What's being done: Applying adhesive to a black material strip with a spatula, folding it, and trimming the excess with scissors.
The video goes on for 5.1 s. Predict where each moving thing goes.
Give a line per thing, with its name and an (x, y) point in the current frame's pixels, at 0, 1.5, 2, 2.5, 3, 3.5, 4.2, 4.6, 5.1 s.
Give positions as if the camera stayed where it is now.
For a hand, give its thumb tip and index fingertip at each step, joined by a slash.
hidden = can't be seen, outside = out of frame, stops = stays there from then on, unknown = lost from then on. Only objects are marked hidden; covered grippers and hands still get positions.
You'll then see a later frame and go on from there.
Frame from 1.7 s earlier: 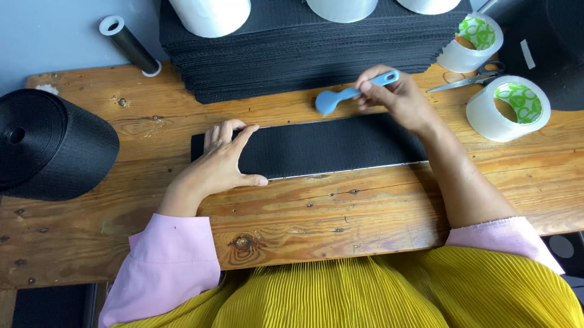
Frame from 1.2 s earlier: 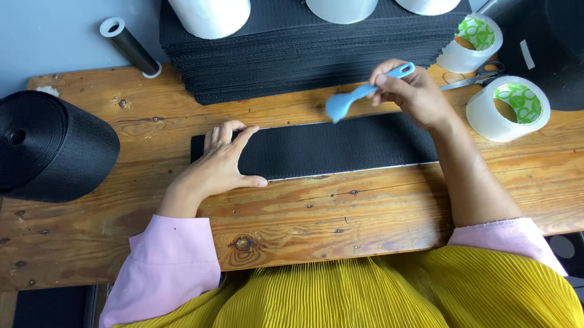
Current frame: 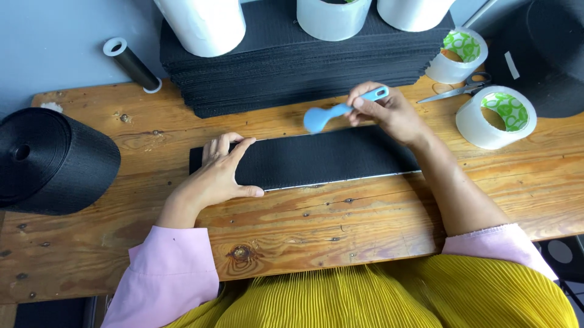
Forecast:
light blue plastic brush: (341, 110) (353, 109) (374, 97) (358, 132) (363, 121) (363, 122) (381, 113) (391, 101) (399, 96)
black strip with white backing: (308, 159) (306, 161) (305, 159) (298, 166) (299, 166) (287, 163) (279, 162) stops
left hand: (263, 198)/(252, 142) (260, 198)/(248, 144) (255, 196)/(249, 143) (260, 199)/(250, 134) (312, 190)/(308, 141) (301, 190)/(296, 143) (291, 191)/(288, 141) stops
right hand: (355, 104)/(348, 101) (367, 100)/(357, 100) (389, 85)/(383, 91) (370, 122)/(361, 124) (376, 114)/(370, 113) (376, 115)/(370, 114) (399, 101)/(389, 103) (404, 94)/(397, 92) (415, 88)/(407, 88)

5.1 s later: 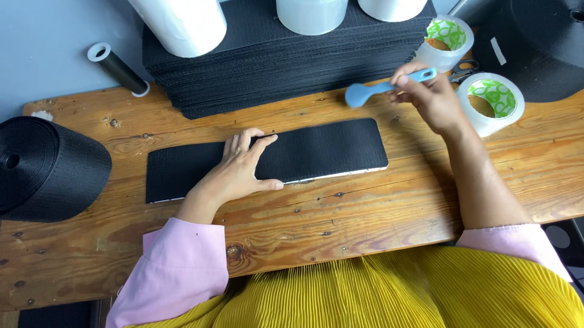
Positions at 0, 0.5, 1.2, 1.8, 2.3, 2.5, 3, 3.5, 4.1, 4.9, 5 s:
light blue plastic brush: (385, 87) (383, 93) (397, 119) (376, 122) (363, 127) (382, 94) (371, 97) (365, 119) (365, 129) (360, 98) (361, 106)
right hand: (400, 79)/(393, 79) (397, 83)/(389, 85) (403, 102)/(400, 109) (385, 105)/(375, 110) (373, 110)/(363, 114) (398, 80)/(390, 82) (385, 85)/(377, 88) (379, 102)/(372, 109) (376, 110)/(368, 116) (375, 93)/(367, 92) (378, 95)/(368, 96)

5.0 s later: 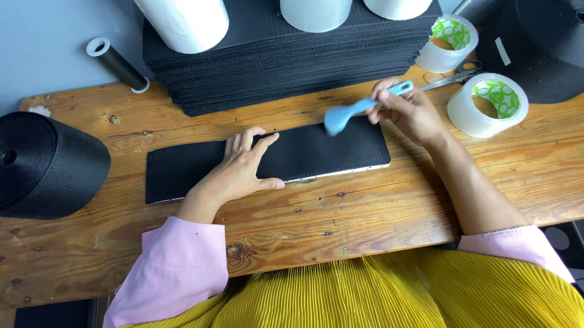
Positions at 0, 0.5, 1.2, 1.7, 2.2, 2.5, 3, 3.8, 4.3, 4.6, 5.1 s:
light blue plastic brush: (364, 106) (367, 102) (371, 136) (388, 126) (396, 126) (413, 84) (396, 92) (376, 104) (380, 90) (365, 129) (349, 136)
right hand: (382, 94)/(372, 96) (383, 91)/(374, 93) (380, 113)/(373, 123) (395, 106)/(393, 114) (400, 101)/(399, 113) (434, 61)/(428, 71) (415, 70)/(406, 77) (390, 84)/(382, 93) (397, 75)/(390, 79) (378, 108)/(372, 114) (361, 123)/(355, 124)

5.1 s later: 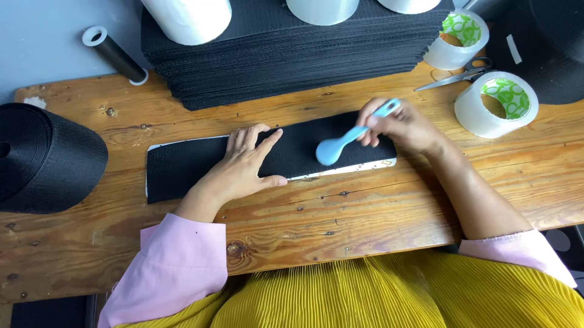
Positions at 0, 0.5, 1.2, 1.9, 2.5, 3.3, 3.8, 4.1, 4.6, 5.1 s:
light blue plastic brush: (354, 134) (342, 130) (351, 107) (344, 135) (348, 107) (333, 139) (332, 128) (331, 114) (333, 126) (332, 138)
black strip with white backing: (270, 155) (289, 159) (290, 156) (292, 155) (295, 154) (300, 153) (304, 153) (309, 153) (321, 151) (322, 151)
left hand: (285, 181)/(280, 132) (304, 185)/(297, 133) (291, 185)/(289, 126) (295, 184)/(290, 123) (303, 185)/(290, 116) (291, 187)/(280, 112) (295, 189)/(281, 112) (299, 189)/(284, 112) (282, 195)/(284, 119) (281, 194)/(279, 118)
right hand: (367, 121)/(361, 121) (353, 126)/(349, 121) (366, 108)/(359, 102) (363, 129)/(353, 126) (367, 106)/(358, 99) (349, 136)/(340, 129) (347, 124)/(339, 119) (345, 111)/(339, 105) (344, 115)/(338, 116) (345, 127)/(336, 127)

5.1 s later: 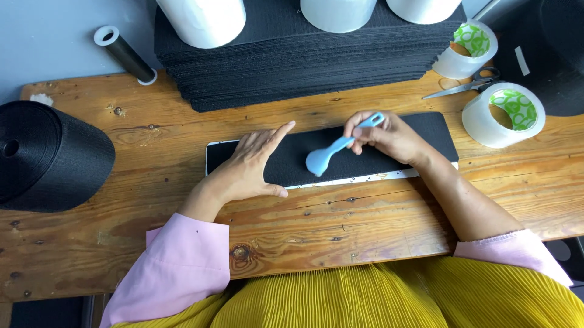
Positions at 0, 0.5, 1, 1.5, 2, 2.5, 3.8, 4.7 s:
light blue plastic brush: (341, 143) (349, 121) (350, 113) (344, 130) (322, 133) (333, 120) (325, 133) (324, 160)
black strip with white backing: (331, 156) (330, 156) (332, 154) (347, 151) stops
left hand: (289, 198)/(289, 123) (290, 198)/(288, 124) (293, 197)/(292, 125) (277, 194)/(282, 118) (271, 192)/(277, 120) (271, 192)/(278, 122) (277, 191)/(276, 137) (278, 191)/(276, 137)
right hand: (354, 133)/(346, 133) (364, 115)/(357, 114) (363, 111)/(356, 109) (357, 122)/(350, 123) (335, 136)/(327, 132) (346, 122)/(339, 119) (338, 133)/(330, 130) (336, 152)/(328, 153)

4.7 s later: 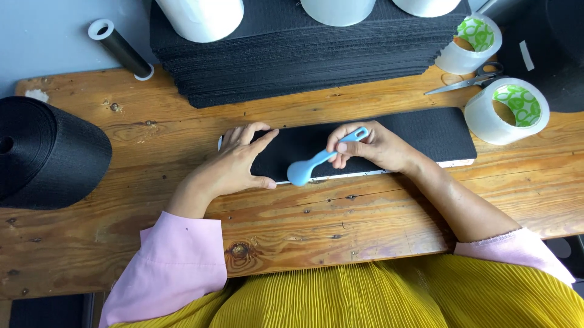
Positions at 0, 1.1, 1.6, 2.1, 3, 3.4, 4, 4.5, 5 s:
light blue plastic brush: (324, 157) (333, 120) (330, 122) (330, 124) (330, 124) (323, 151) (326, 124) (320, 124) (285, 154)
left hand: (277, 188)/(276, 134) (278, 185)/(280, 134) (276, 186)/(278, 135) (270, 192)/(271, 136) (267, 191)/(267, 142) (267, 189)/(268, 139) (270, 189)/(269, 140) (271, 189)/(269, 124) (270, 190)/(264, 109)
right hand: (336, 149)/(328, 150) (348, 120)/(339, 116) (345, 120)/(337, 118) (345, 122)/(337, 119) (345, 123)/(336, 119) (336, 146)/(328, 145) (338, 124)/(331, 120) (333, 123)/(325, 118) (299, 150)/(288, 143)

